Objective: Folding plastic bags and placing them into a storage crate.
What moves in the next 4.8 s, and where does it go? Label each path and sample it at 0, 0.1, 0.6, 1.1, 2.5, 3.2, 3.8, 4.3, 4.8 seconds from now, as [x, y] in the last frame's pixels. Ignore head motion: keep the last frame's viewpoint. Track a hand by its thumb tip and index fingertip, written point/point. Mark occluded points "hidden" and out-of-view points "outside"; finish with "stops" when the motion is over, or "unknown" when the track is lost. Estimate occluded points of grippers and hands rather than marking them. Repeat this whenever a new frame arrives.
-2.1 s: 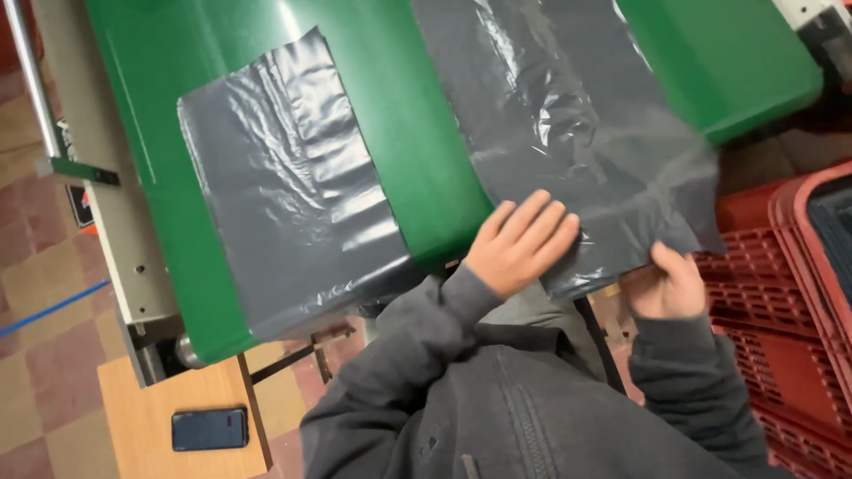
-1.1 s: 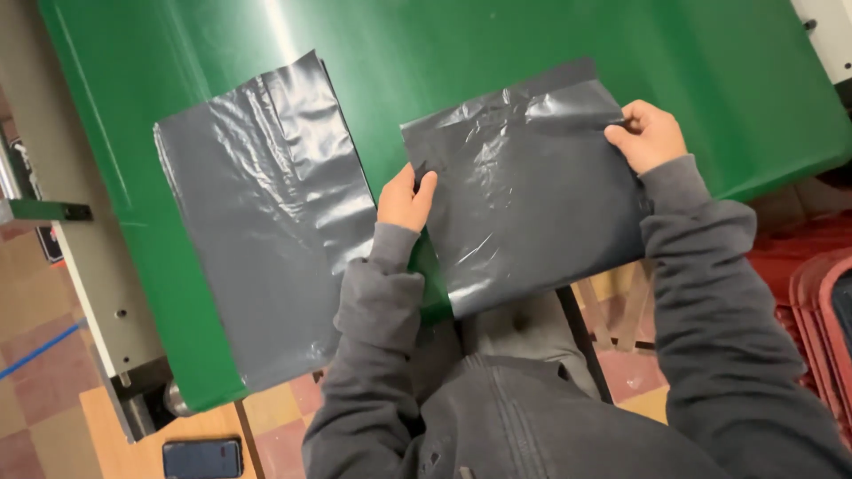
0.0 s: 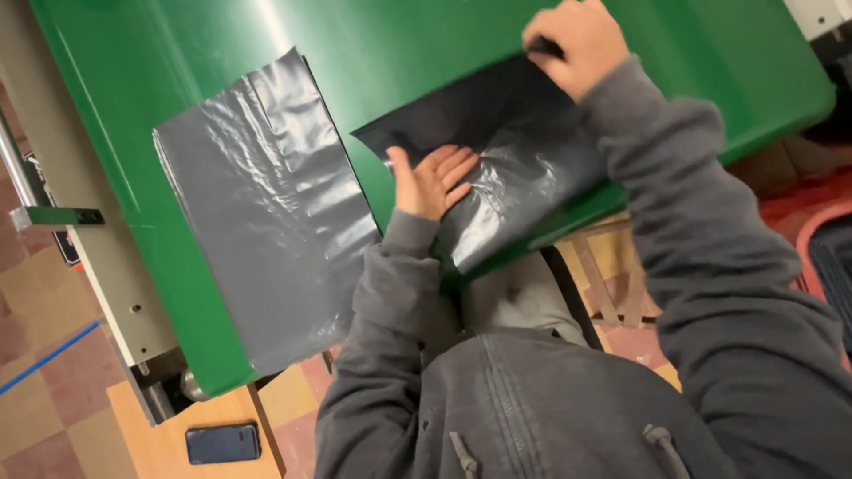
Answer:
dark gray plastic bag: [513, 160] [510, 180] [506, 171] [546, 166] [550, 137] stops
dark gray plastic bag: [266, 213] [266, 213] [266, 213] [266, 213] [327, 263] [347, 271] [281, 360] [266, 260] [281, 251]
left hand: [389, 149]/[458, 144] [369, 168]/[446, 157] [446, 240]/[411, 220] [543, 277]/[530, 266] [262, 378]/[264, 373] [276, 393]/[286, 400] outside [164, 354]/[143, 342] [192, 310]/[187, 286]
right hand: [539, 61]/[536, 50] [574, 104]/[566, 97] [614, 157]/[594, 152] [542, 266]/[523, 244] [416, 310]/[423, 319] [436, 302]/[447, 311] [422, 365]/[395, 355] [261, 205]/[262, 182] [250, 190]/[242, 168]

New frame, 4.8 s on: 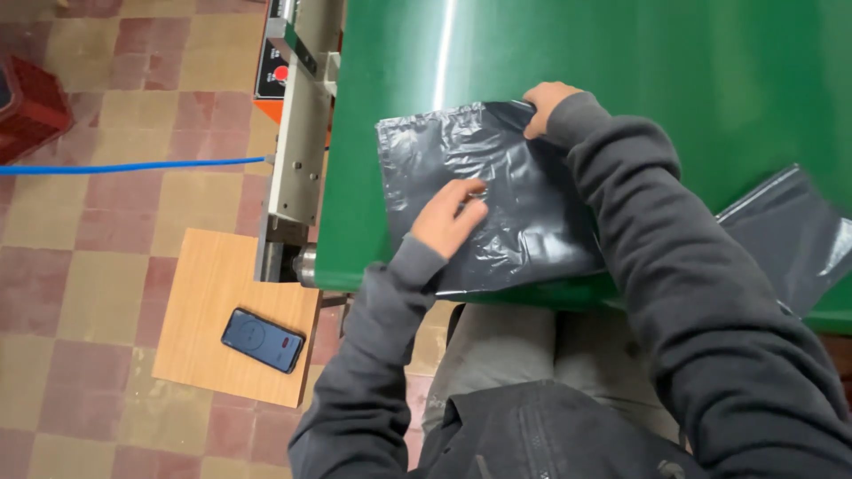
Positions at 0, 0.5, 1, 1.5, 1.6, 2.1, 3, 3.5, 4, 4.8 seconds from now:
dark gray plastic bag: [792, 237] [792, 237] [792, 237] [792, 237] [792, 237] [792, 237] [718, 250] outside outside outside
dark gray plastic bag: [490, 200] [491, 229] [533, 247] [566, 205] [570, 202] [837, 227] [775, 254] outside outside outside
left hand: [474, 205]/[474, 183] [393, 240]/[389, 220] [493, 337]/[488, 325] [533, 194]/[509, 192] [546, 189]/[522, 184] [799, 224]/[804, 218] [762, 240]/[748, 222] outside [833, 474]/outside [788, 463]/[802, 463]
right hand: [531, 133]/[531, 111] [590, 226]/[570, 228] [508, 322]/[490, 301] [595, 222]/[593, 210] [596, 219]/[595, 211] outside [834, 276]/outside outside outside outside

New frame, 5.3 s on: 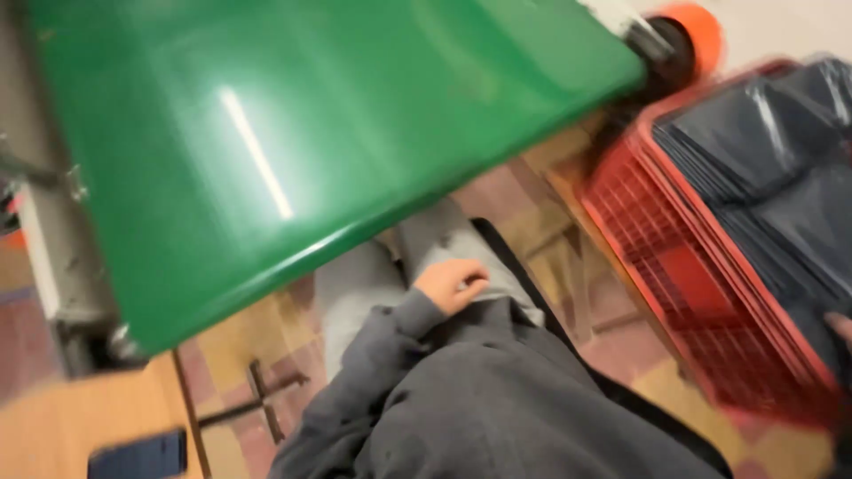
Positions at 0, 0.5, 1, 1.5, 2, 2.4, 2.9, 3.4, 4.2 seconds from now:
dark gray plastic bag: hidden hidden outside outside [385, 39] [363, 35] [403, 66] [381, 42] [399, 42]
left hand: [485, 285]/[484, 280] [443, 314]/[441, 306] [303, 326]/[303, 322] [347, 256]/[340, 245] [415, 159]/[413, 137] [396, 136]/[406, 106] [333, 53]/[328, 62] [325, 48]/[316, 48] [282, 40]/[361, 58]

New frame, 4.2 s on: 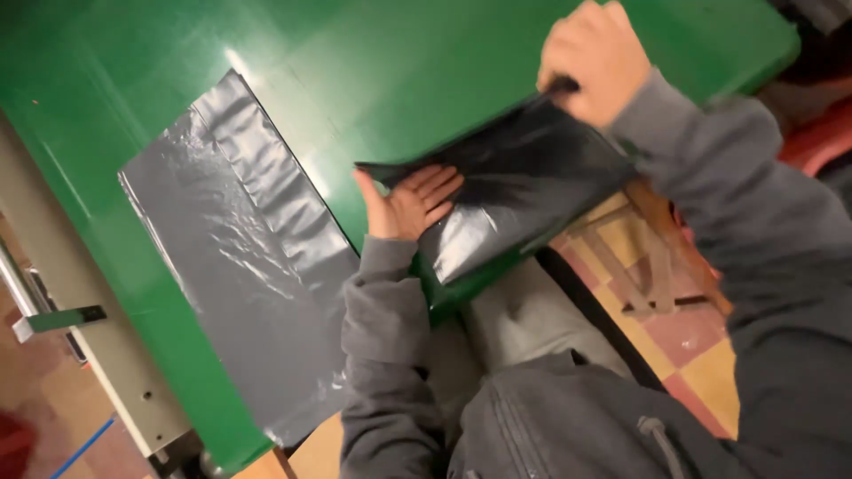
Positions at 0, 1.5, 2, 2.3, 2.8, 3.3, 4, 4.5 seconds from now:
dark gray plastic bag: [513, 186] [535, 172] [543, 174] [549, 191] [528, 152] stops
dark gray plastic bag: [246, 253] [246, 253] [246, 253] [246, 253] [298, 312] [315, 332] [304, 344] [287, 234]
left hand: [353, 178]/[443, 167] [491, 185]/[468, 199] [491, 211]/[467, 192] [373, 414]/[375, 411] [269, 412]/[292, 413] [294, 449]/[301, 453] [209, 466]/[231, 445] [208, 272]/[202, 274]
right hand: [556, 98]/[547, 85] [578, 186]/[583, 168] [496, 207]/[474, 173] [496, 233]/[482, 191] [407, 318]/[402, 333] [445, 330]/[444, 318] [439, 279]/[404, 263] [294, 147]/[277, 128]

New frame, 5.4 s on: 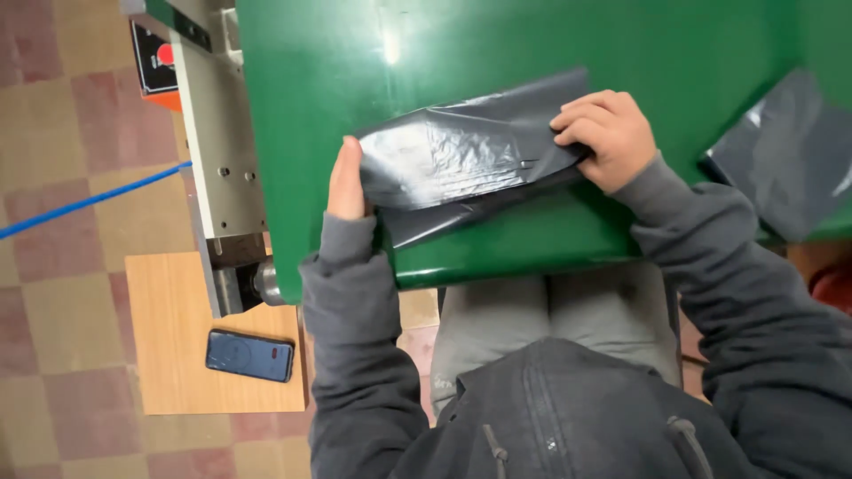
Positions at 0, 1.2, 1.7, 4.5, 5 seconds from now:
dark gray plastic bag: [473, 153] [531, 156] outside hidden hidden
left hand: [348, 146]/[370, 136] [487, 154]/[458, 163] [773, 212]/[783, 199] outside [801, 304]/[798, 291]
right hand: [580, 147]/[563, 139] [563, 176]/[559, 158] [836, 191]/outside outside unknown

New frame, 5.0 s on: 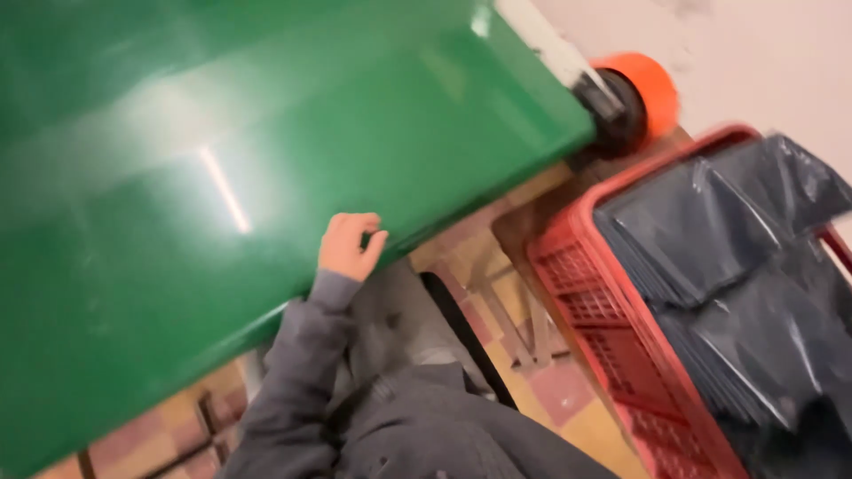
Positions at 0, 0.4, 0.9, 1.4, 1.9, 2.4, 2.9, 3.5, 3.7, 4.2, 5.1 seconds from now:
dark gray plastic bag: hidden hidden hidden hidden [307, 61] [307, 61] [374, 91] [384, 83] [344, 115] [356, 118] [368, 117]
left hand: [387, 233]/[378, 225] [366, 258]/[364, 249] [329, 294]/[333, 296] [338, 292]/[334, 286] [392, 260]/[366, 224] [412, 199]/[401, 183] [388, 177]/[382, 165] [372, 196]/[368, 186] [322, 233]/[321, 214] [291, 139]/[283, 141] [259, 116]/[325, 117]

